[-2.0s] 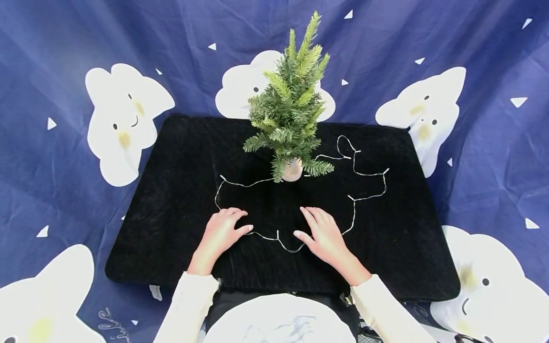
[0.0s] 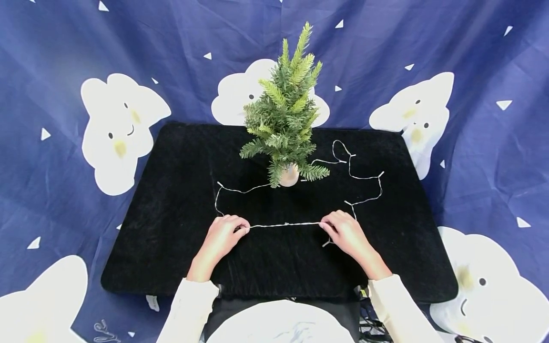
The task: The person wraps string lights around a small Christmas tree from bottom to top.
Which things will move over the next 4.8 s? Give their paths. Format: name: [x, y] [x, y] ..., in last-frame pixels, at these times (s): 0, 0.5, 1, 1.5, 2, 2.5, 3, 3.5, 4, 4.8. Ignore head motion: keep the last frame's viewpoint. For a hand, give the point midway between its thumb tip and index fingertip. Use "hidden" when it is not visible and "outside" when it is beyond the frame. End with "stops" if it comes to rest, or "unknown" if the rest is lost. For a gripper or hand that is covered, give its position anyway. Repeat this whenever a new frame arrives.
white string lights: [287, 224] [300, 214] [319, 203] [332, 196] [341, 184] [366, 175] [385, 172] [399, 166] [405, 155] [404, 144]
left hand: [244, 231] [252, 226] [267, 215] [285, 199] [293, 182] [296, 179] [296, 177] [316, 144] [333, 100] [356, 59]
right hand: [321, 226] [338, 209] [360, 198] [376, 194] [384, 189] [415, 180] [441, 176] [451, 177] [441, 182] [427, 183]

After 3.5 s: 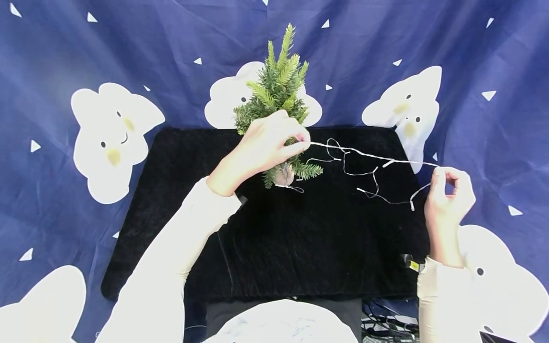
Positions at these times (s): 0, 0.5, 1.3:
white string lights: [388, 160] [393, 149] [392, 139]
left hand: [305, 142] [319, 99] [339, 57]
right hand: [440, 168] [432, 174] [418, 176]

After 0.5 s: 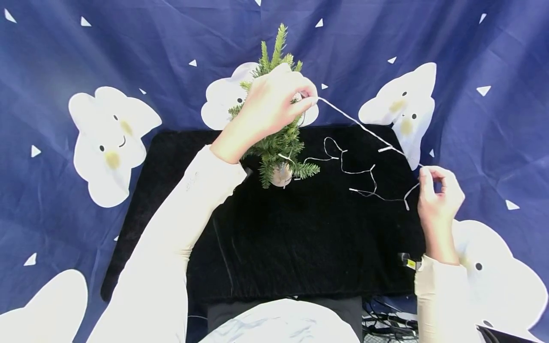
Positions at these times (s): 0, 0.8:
left hand: [312, 98] [331, 56]
right hand: [427, 170] [414, 172]

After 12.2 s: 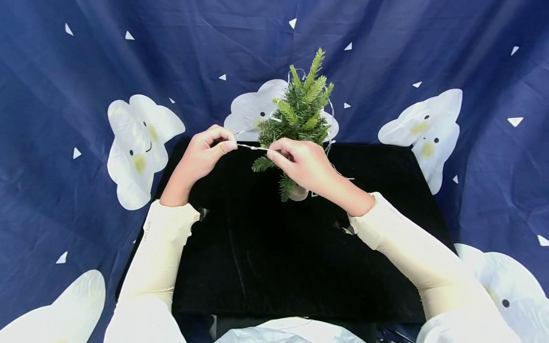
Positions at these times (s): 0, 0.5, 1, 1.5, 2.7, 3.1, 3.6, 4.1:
white string lights: [253, 148] [268, 148] [280, 147] [289, 152] [307, 165] [320, 165] [327, 173] [334, 179]
left hand: [232, 144] [227, 145] [228, 145] [226, 145] [243, 154] [256, 161] [264, 165] [281, 170]
right hand: [268, 154] [298, 152] [320, 149] [331, 160] [366, 177] [383, 174] [393, 180] [391, 178]

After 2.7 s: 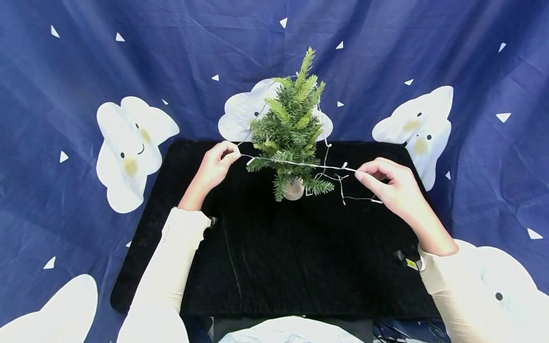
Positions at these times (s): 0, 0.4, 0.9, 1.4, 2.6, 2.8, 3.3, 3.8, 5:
white string lights: [300, 164] [313, 164] [320, 172] [326, 177] [361, 171] [371, 172] [373, 152] [371, 123] hidden
left hand: [236, 154] [249, 161] [257, 165] [274, 170] [365, 173] [368, 171] [363, 147] [357, 116] unknown
right hand: [358, 175] [375, 172] [385, 178] [383, 175] [374, 176] [377, 175] [392, 179] [406, 186] unknown

